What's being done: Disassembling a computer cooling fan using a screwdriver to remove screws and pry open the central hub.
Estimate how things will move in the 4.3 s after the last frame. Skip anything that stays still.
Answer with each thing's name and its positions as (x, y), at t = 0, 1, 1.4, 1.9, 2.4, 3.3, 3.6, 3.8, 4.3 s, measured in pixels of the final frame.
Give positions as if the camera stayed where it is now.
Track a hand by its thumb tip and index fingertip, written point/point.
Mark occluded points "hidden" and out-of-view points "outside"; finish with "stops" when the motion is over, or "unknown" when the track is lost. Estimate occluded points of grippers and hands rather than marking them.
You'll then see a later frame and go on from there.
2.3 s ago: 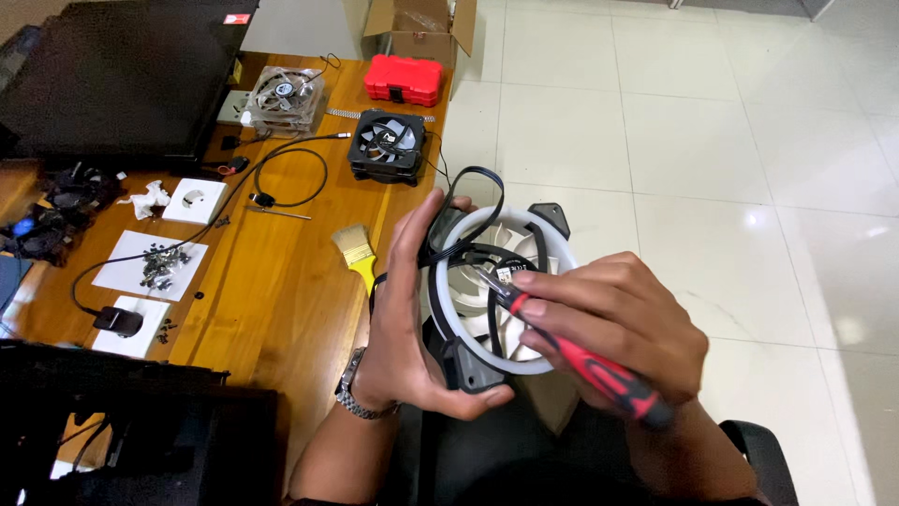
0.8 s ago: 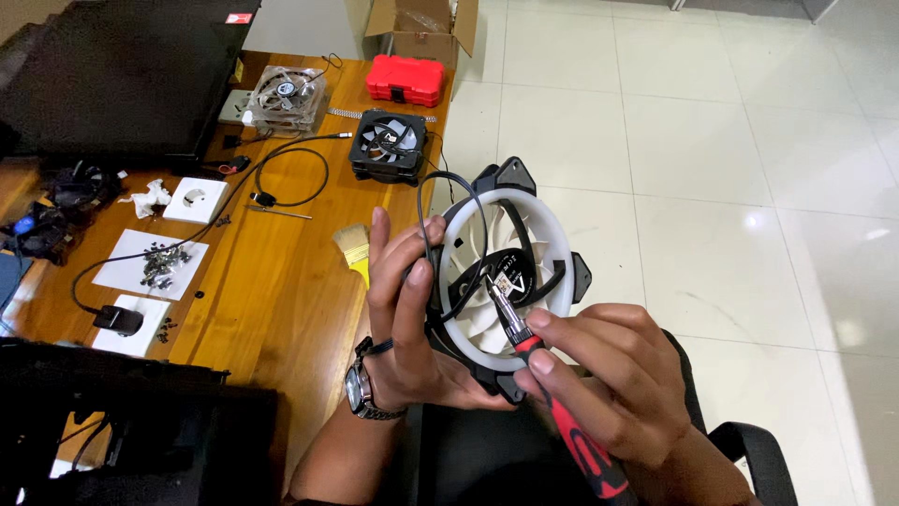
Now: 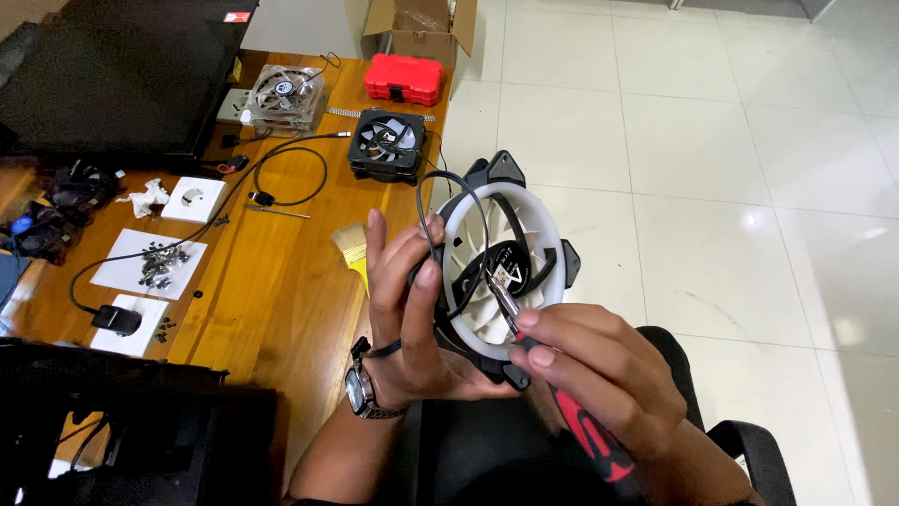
black cooling fan with white ring and blades: (501, 274) (501, 315) (491, 302) (488, 311) (486, 280) (477, 279) (476, 276) (482, 282) (481, 284)
red and black screwdriver: (562, 394) (486, 264) (469, 269) (459, 273) (449, 277) (458, 288) (452, 274) (477, 281) (464, 262)
left hand: (525, 382)/(431, 273) (535, 376)/(462, 239) (531, 364)/(460, 225) (527, 369)/(485, 248) (530, 353)/(488, 257) (522, 344)/(490, 254) (520, 341)/(491, 270) (521, 346)/(484, 259) (522, 341)/(476, 228)
right hand: (515, 372)/(537, 353) (489, 287)/(475, 214) (476, 284)/(442, 250) (447, 298)/(435, 268) (464, 300)/(415, 301) (478, 322)/(426, 316) (484, 290)/(419, 300) (455, 302)/(433, 237) (453, 276)/(444, 254)

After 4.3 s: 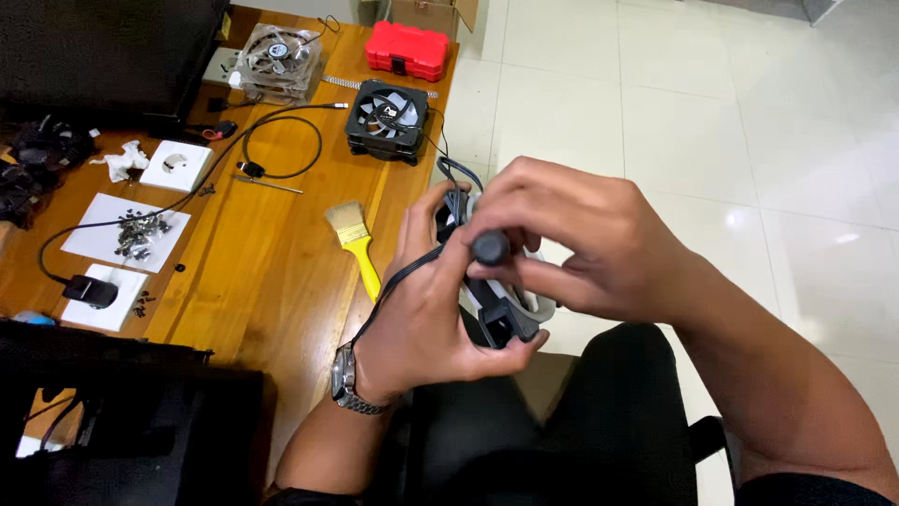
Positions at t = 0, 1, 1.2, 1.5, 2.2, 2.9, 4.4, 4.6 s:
red and black screwdriver: (490, 250) (486, 195) (481, 188) (494, 186) (498, 181) (508, 182) (511, 201) (506, 204)
left hand: (538, 334)/(498, 213) (542, 342)/(520, 241) (538, 336)/(517, 244) (536, 335)/(510, 243) (534, 328)/(514, 236) (535, 342)/(517, 242) (531, 355)/(521, 250) (529, 362)/(514, 250)
right hand: (477, 264)/(469, 240) (494, 209)/(452, 146) (489, 211)/(465, 141) (478, 220)/(502, 138) (484, 209)/(499, 141) (480, 216)/(516, 138) (508, 230)/(540, 166) (513, 238)/(520, 168)

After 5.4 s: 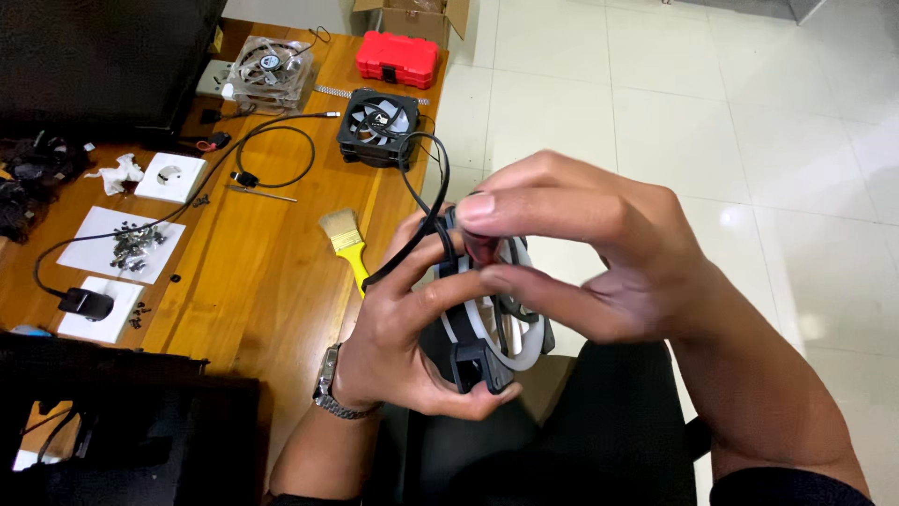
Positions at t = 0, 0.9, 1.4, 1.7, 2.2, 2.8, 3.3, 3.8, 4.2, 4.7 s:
black cooling fan with white ring and blades: (489, 302) (456, 260) (253, 220) (191, 225) (186, 218) (216, 213) (405, 237) (454, 263) (452, 269) (452, 282)
red and black screwdriver: (480, 242) (616, 83) hidden hidden hidden (344, 135) outside (517, 197) (488, 201) (471, 267)
thin metal rod bit: (263, 194) (263, 194) hidden hidden hidden hidden (553, 82) (445, 190) (430, 187) (415, 188)
left hand: (515, 387)/(499, 275) (493, 341)/(459, 252) (334, 283)/(196, 207) (284, 288)/(122, 224) (284, 278)/(103, 222) (308, 272)/(157, 195) (456, 305)/(400, 203) (491, 339)/(459, 250) (488, 335)/(450, 235) (492, 339)/(448, 246)
right hand: (489, 279)/(484, 213) (634, 58)/(615, 27) (381, 190)/(380, 188) (333, 182)/(333, 183) (326, 174)/(327, 181) (333, 151)/(335, 163) outside (429, 177)/(449, 151) (408, 174)/(423, 142) (409, 212)/(401, 184)

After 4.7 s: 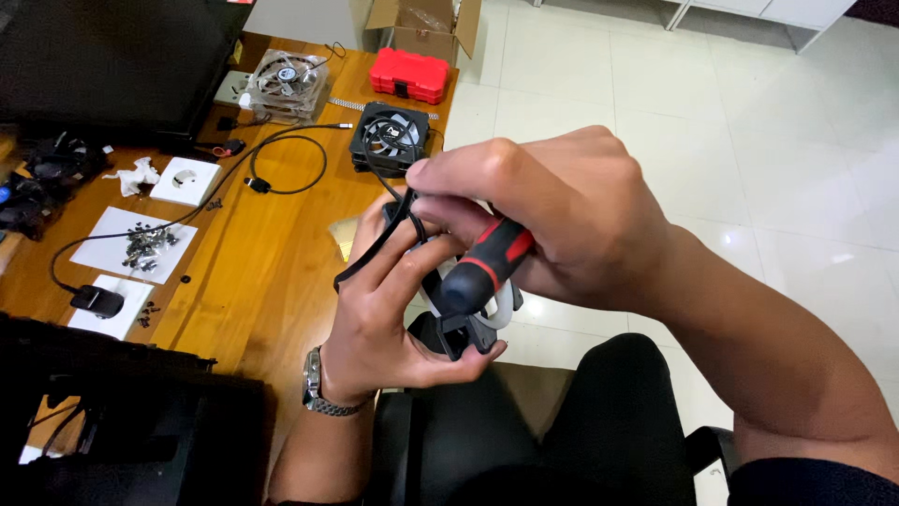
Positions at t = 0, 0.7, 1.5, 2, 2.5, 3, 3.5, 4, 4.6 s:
black cooling fan with white ring and blades: (464, 281) (447, 261) (447, 262) (442, 253) (441, 252) (442, 259) (439, 264) (443, 256) (430, 247)
red and black screwdriver: (487, 261) (552, 249) (547, 382) (536, 373) (551, 366) (563, 321) (491, 305) (546, 297) (533, 363)
thin metal rod bit: (429, 193) (411, 194) (355, 207) (344, 232) (343, 222) (413, 249) (421, 297) (402, 254) (348, 285)
left hand: (500, 339)/(462, 247) (494, 334)/(450, 225) (485, 352)/(427, 241) (487, 345)/(427, 249) (487, 335)/(424, 248) (500, 342)/(464, 258) (496, 353)/(441, 296) (490, 331)/(461, 250) (481, 329)/(434, 255)
right hand: (431, 209)/(425, 182) (497, 309)/(500, 240) (518, 400)/(541, 377) (518, 394)/(533, 369) (538, 386)/(546, 358) (460, 294)/(478, 233) (456, 287)/(442, 275) (475, 285)/(469, 244) (527, 373)/(525, 355)

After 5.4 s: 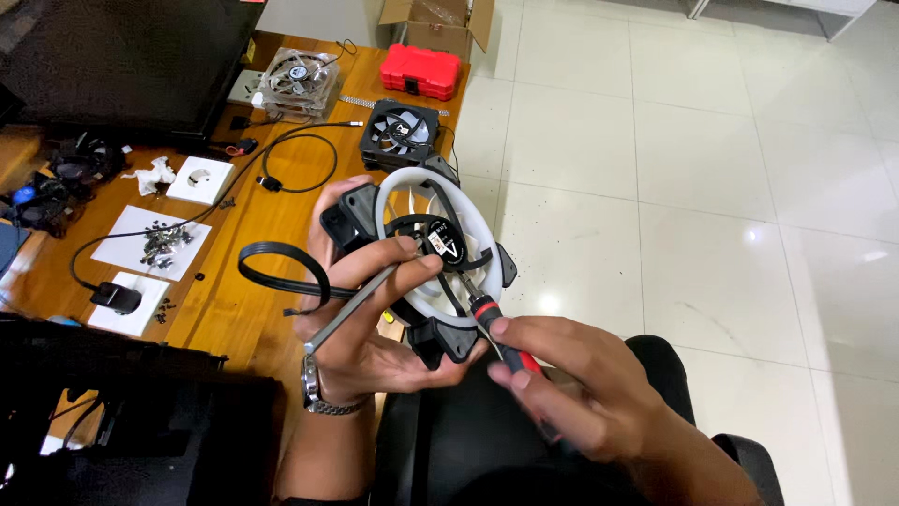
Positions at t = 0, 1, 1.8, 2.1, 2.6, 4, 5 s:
black cooling fan with white ring and blades: (428, 253) (444, 281) (441, 269) (440, 275) (450, 278) (454, 266) (454, 270)
red and black screwdriver: (513, 354) (528, 346) (554, 379) (548, 372) (541, 358) (537, 363) (528, 361)
thin metal rod bit: (362, 295) (312, 262) (300, 294) (296, 306) (317, 321) (356, 331) (345, 342)
left hand: (482, 340)/(436, 264) (446, 381)/(411, 275) (469, 367)/(408, 277) (469, 372)/(409, 281) (481, 385)/(370, 305) (507, 374)/(446, 289) (504, 390)/(442, 297)
right hand: (511, 371)/(516, 336) (529, 372)/(556, 355) (548, 388)/(560, 388) (558, 392)/(559, 377) (536, 372)/(559, 332) (536, 363)/(532, 331) (532, 399)/(544, 384)

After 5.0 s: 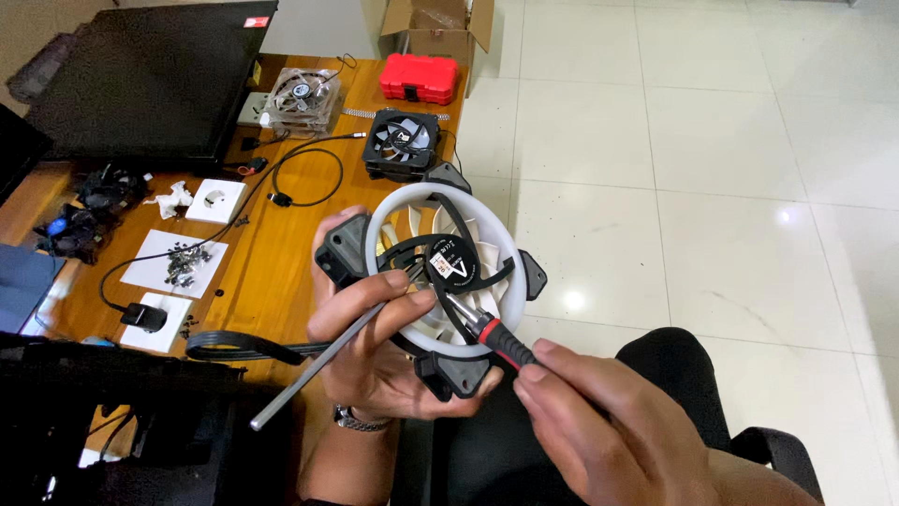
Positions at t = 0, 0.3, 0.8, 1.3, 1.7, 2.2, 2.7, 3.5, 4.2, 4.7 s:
black cooling fan with white ring and blades: (438, 273) (427, 266) (432, 269) (432, 273) (433, 272) (438, 270) (438, 272) (450, 271) (471, 282) (483, 283)
red and black screwdriver: (520, 358) (517, 354) (526, 363) (532, 382) (533, 391) (542, 380) (556, 381) (547, 366) (553, 386) (643, 242)
thin metal rod bit: (334, 349) (318, 336) (329, 342) (340, 369) (330, 357) (337, 361) (322, 344) (324, 295) (348, 301) (378, 227)
left hand: (495, 388)/(427, 300) (487, 366)/(412, 288) (488, 377)/(418, 292) (502, 378)/(421, 302) (495, 375)/(421, 305) (505, 369)/(424, 306) (498, 372)/(417, 303) (491, 354)/(417, 284) (510, 364)/(437, 288) (458, 364)/(446, 267)
right hand: (526, 396)/(535, 381) (537, 390)/(527, 371) (516, 399)/(548, 388) (536, 402)/(554, 412) (551, 440)/(565, 423) (536, 403)/(577, 418) (544, 404)/(590, 400) (532, 402)/(575, 384) (552, 410)/(572, 394) (587, 233)/(578, 235)

